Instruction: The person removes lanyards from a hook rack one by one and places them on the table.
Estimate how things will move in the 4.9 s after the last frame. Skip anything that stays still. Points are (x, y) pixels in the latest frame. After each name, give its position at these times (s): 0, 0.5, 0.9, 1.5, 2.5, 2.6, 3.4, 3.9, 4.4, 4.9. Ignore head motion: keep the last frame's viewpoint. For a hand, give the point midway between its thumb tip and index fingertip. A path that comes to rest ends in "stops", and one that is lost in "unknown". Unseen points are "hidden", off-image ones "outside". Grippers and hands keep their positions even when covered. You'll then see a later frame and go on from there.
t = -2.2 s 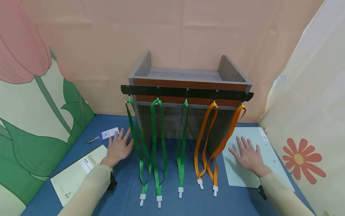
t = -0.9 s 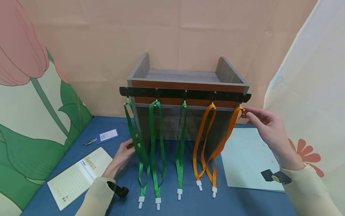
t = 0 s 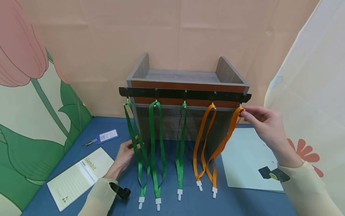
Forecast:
orange lanyard: (222, 146) (227, 148) (240, 146) (253, 129) (259, 112) (261, 108) (262, 118) (256, 135) (243, 144) (238, 151)
right hand: (240, 111) (249, 111) (259, 103) (278, 87) (280, 72) (282, 68) (280, 81) (267, 99) (254, 116) (247, 133)

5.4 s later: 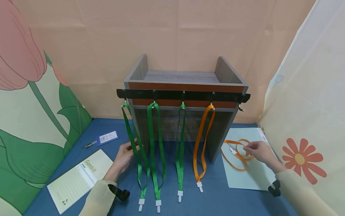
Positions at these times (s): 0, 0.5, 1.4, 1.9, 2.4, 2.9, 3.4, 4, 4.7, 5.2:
orange lanyard: (201, 146) (201, 146) (201, 146) (201, 146) (200, 145) (201, 145) (210, 143) (229, 136) (270, 129) (287, 129)
right hand: (242, 150) (239, 157) (231, 134) (217, 120) (210, 115) (211, 112) (223, 107) (252, 95) (294, 85) (315, 79)

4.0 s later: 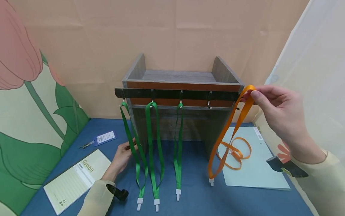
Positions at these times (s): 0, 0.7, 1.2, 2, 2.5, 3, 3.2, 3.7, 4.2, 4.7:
orange lanyard: (226, 134) (266, 127) (282, 127) (281, 143) (265, 168) (249, 174) (243, 178) (240, 184) (240, 187) (238, 187)
right hand: (248, 94) (288, 85) (308, 78) (307, 104) (278, 128) (264, 141) (260, 147) (249, 169) (243, 183) (241, 188)

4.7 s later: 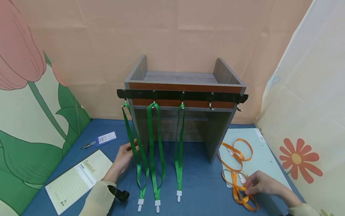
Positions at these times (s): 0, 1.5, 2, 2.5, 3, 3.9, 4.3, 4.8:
green lanyard: (180, 149) (180, 149) (180, 149) (180, 149) (182, 150) (205, 146) (221, 128) (235, 140)
right hand: (242, 190) (201, 140) (187, 114) (181, 110) (185, 113) (219, 96) (236, 84) (252, 102)

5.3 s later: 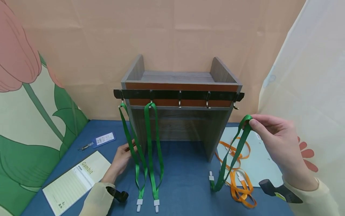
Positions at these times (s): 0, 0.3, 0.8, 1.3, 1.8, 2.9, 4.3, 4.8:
green lanyard: (231, 157) (227, 165) (224, 179) (220, 187) (217, 190) (217, 191) (214, 193) (214, 193)
right hand: (246, 121) (241, 129) (234, 140) (223, 149) (213, 159) (210, 172) (194, 144) (171, 126)

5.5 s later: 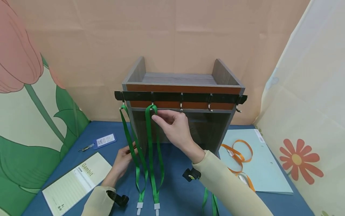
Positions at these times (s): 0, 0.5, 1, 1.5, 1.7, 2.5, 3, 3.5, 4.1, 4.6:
green lanyard: (155, 154) (157, 155) (159, 156) (174, 148) (178, 139) (195, 154) (198, 167) (192, 173) (188, 185) (187, 193)
right hand: (152, 115) (152, 117) (158, 119) (177, 106) (183, 99) (200, 116) (199, 129) (194, 137) (189, 150) (185, 168)

